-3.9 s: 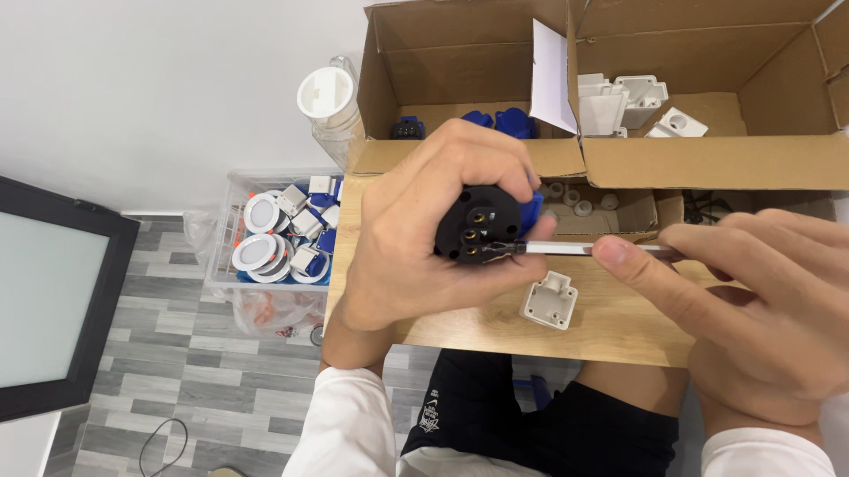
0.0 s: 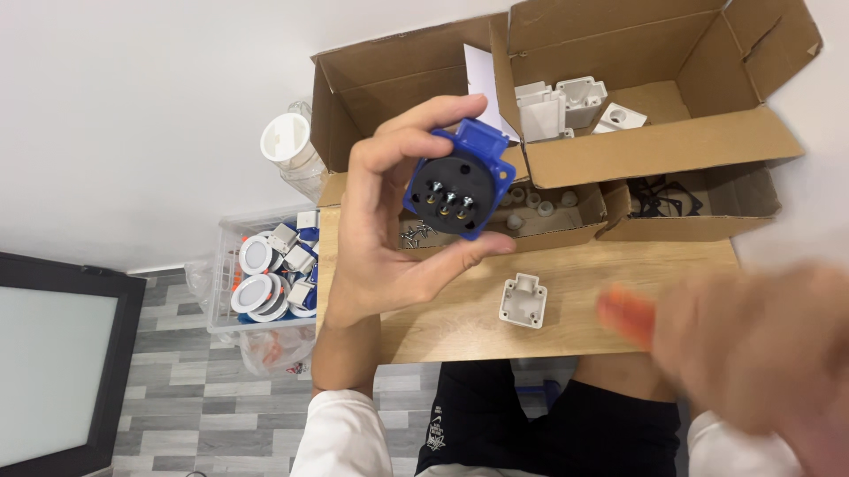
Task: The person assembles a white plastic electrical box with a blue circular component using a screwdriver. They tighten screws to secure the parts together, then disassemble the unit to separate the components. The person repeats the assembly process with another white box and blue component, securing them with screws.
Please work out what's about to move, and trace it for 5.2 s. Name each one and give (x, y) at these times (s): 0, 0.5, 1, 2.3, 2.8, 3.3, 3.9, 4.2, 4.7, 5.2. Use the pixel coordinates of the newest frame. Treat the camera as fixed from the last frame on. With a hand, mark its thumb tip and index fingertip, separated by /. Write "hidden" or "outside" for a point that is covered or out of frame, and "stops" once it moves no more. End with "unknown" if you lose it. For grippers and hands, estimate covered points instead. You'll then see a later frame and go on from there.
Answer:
blue round socket with flip lid: (459, 182) (460, 177) (500, 173) (517, 205) (509, 202) (524, 208) (525, 205) (528, 214) (469, 146) (415, 123)
orange-handled screwdriver: (643, 322) (579, 190) (577, 200) (686, 87) (678, 144) (626, 204) (622, 224) (641, 253) (626, 189) (548, 258)
left hand: (512, 244)/(442, 150) (528, 240)/(453, 118) (540, 247)/(499, 143) (502, 237)/(516, 161) (499, 236)/(508, 161) (508, 262)/(505, 165) (495, 250)/(498, 166) (486, 236)/(499, 155) (495, 159)/(469, 123) (430, 142)/(411, 105)
right hand: (601, 305)/(728, 333) (516, 190)/(529, 140) (525, 213)/(526, 159) (633, 106)/(607, 134) (597, 215)/(567, 141) (526, 269)/(544, 159) (517, 259)/(544, 168) (515, 269)/(562, 204) (522, 213)/(563, 123) (516, 305)/(502, 268)

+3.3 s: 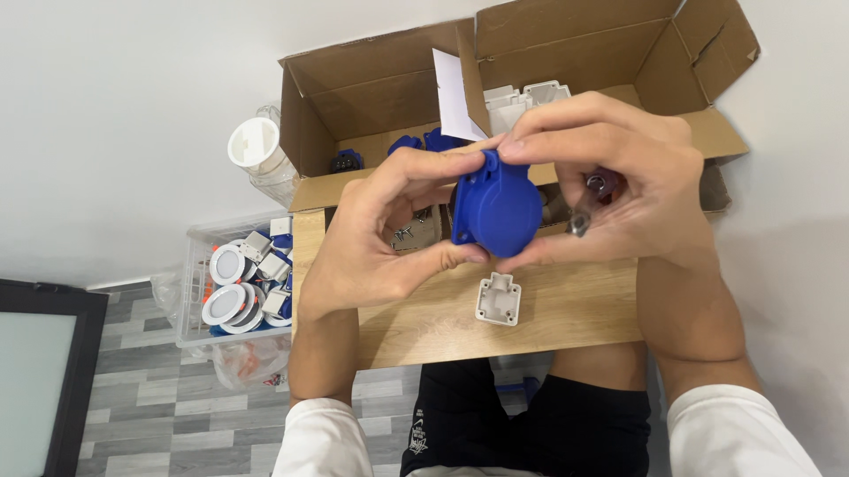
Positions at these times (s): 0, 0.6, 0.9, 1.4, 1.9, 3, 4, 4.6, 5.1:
blue round socket with flip lid: (496, 205) (497, 203) (500, 211) (441, 145) (388, 126) hidden hidden hidden hidden
orange-handled screwdriver: (593, 199) (589, 218) (608, 245) (592, 185) (523, 256) (546, 261) (575, 254) (563, 234) (572, 241)
empty white plastic box: (499, 301) (499, 301) (499, 301) (499, 301) (498, 304) (449, 213) (478, 195) (484, 197) (487, 174)
left hand: (483, 259)/(477, 164) (469, 247)/(469, 164) (460, 234)/(470, 153) (467, 159)/(440, 123) (403, 144)/(383, 108) (438, 205)/(431, 116) (484, 293)/(449, 127) (470, 231)/(466, 232) (493, 230)/(471, 115)
right hand: (501, 266)/(514, 158) (491, 256)/(514, 166) (491, 266)/(532, 201) (495, 211)/(531, 122) (493, 303)/(478, 267) (493, 225)/(483, 202) (483, 236)/(499, 160) (487, 248)/(497, 128) (485, 224)/(496, 154)

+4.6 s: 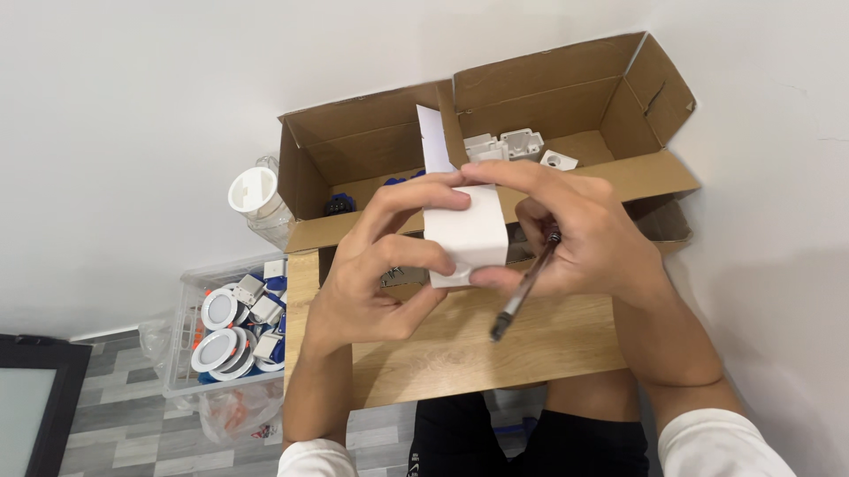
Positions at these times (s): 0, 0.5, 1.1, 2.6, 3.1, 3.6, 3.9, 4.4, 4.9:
orange-handled screwdriver: (537, 265) (544, 271) (543, 243) (555, 253) (553, 261) (613, 163) (577, 106) (589, 109) (538, 151)
empty white plastic box: (466, 235) (467, 215) (464, 220) (453, 217) (468, 219) (545, 125) (572, 112) (564, 130) hidden
left hand: (454, 265)/(449, 266) (474, 263)/(450, 167) (452, 239)/(455, 230) (472, 266)/(435, 163) (474, 240)/(465, 185) (461, 204)/(446, 182) (459, 220)/(446, 208) (475, 228)/(468, 220) (525, 303)/(541, 295)
right hand: (471, 281)/(474, 176) (468, 259)/(473, 198) (482, 268)/(474, 149) (482, 277)/(480, 168) (489, 281)/(483, 173) (542, 153)/(579, 103) (573, 124)/(598, 111) (590, 121)/(600, 112) (554, 153)/(546, 154)

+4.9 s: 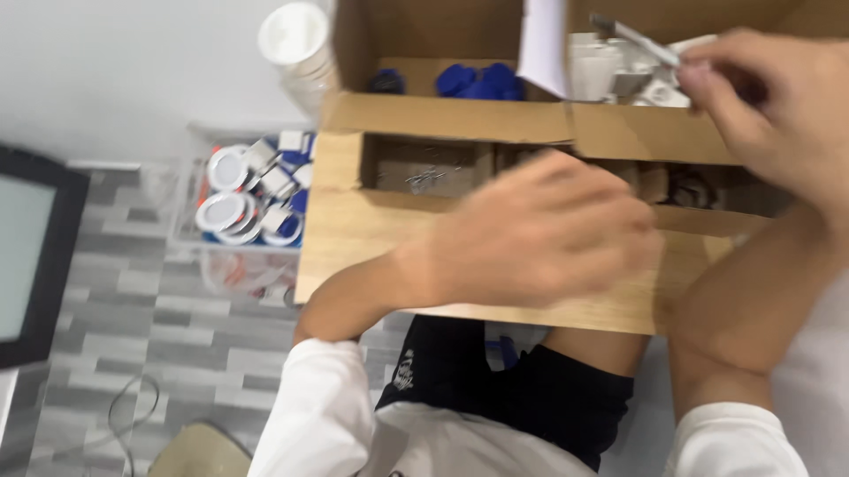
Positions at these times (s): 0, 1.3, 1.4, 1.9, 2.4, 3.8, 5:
orange-handled screwdriver: (670, 57) (525, 249) (523, 248) (525, 244) (533, 248) (542, 233) (542, 233)
assembled white box with blue socket: hidden (311, 202) (311, 202) (339, 191) (290, 207) (498, 291) (502, 284)
left hand: (630, 246)/(654, 242) (296, 281)/(309, 279) (291, 227)/(289, 222) (356, 195)/(332, 172) (311, 219)/(276, 186) (506, 309)/(522, 273) (519, 290)/(529, 273)
right hand: (690, 64)/(677, 64) (511, 248)/(499, 245) (505, 248)/(499, 242) (509, 242)/(508, 236) (518, 252)/(516, 248) (508, 302)/(515, 265) (509, 304)/(518, 265)

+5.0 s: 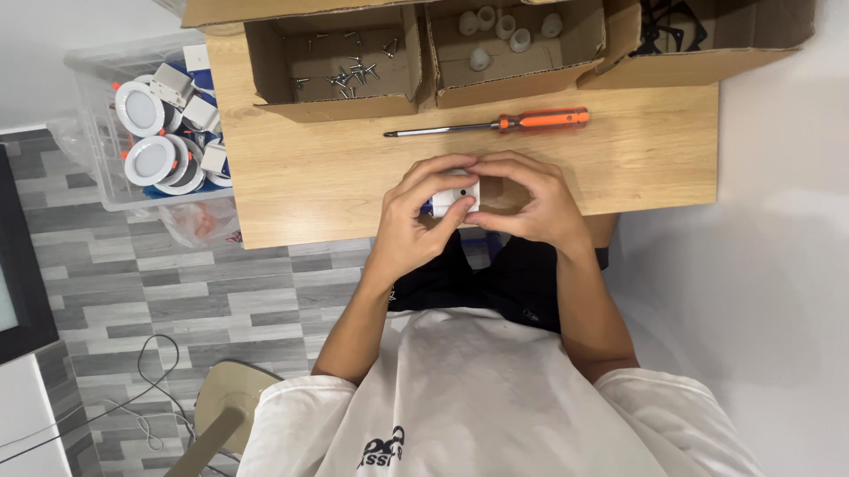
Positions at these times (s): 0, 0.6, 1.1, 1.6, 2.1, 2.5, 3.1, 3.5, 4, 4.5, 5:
orange-handled screwdriver: (494, 125) (494, 125) (494, 125) (494, 125) (494, 125) (494, 125) (552, 137) (604, 173) (590, 213) (581, 209) (581, 211)
assembled white box with blue socket: (451, 196) (449, 196) (449, 194) (452, 198) (449, 196) (450, 202) (453, 187) (439, 172) stops
white plastic cap nut: (463, 192) (463, 192) (463, 190) (459, 185) (473, 114) (487, 44) stops
left hand: (472, 199)/(480, 178) (470, 207)/(467, 184) (474, 207)/(438, 205) (459, 189)/(465, 171) (464, 92)/(465, 72) (456, 211)/(464, 210) (432, 213)/(465, 180) (474, 206)/(439, 144) (461, 209)/(450, 162) (466, 206)/(448, 158) (469, 201)/(448, 156)
right hand: (468, 215)/(470, 169) (466, 219)/(467, 169) (463, 218)/(467, 168) (467, 221)/(470, 171) (461, 223)/(466, 173) (539, 151)/(552, 115) (604, 147)/(618, 133) (682, 185)/(683, 181) (651, 221)/(667, 209) (640, 218)/(658, 207) (654, 201)/(638, 209)

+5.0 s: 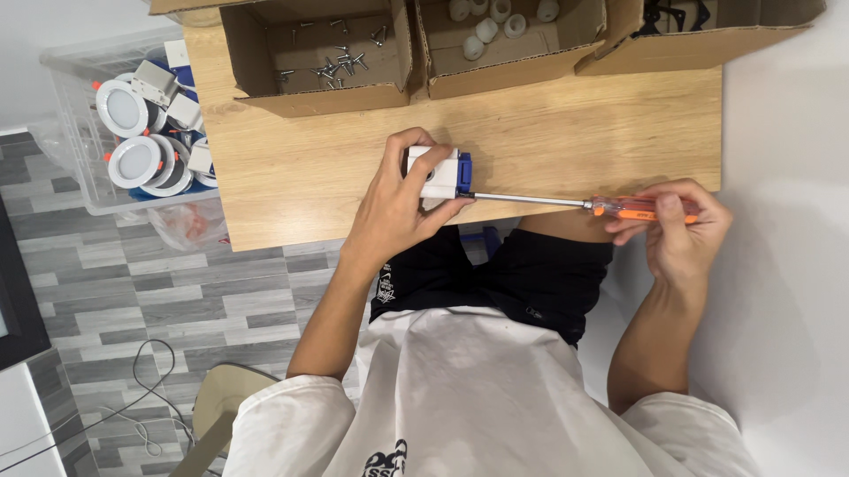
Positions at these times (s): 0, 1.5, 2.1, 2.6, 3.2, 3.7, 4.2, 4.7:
right hand: (662, 192)/(644, 201) (637, 198)/(632, 190) (641, 193)/(633, 189) (644, 187)/(629, 190) (644, 193)/(638, 188) (657, 190)/(635, 185) (645, 197)/(640, 177) (638, 218)/(660, 195)

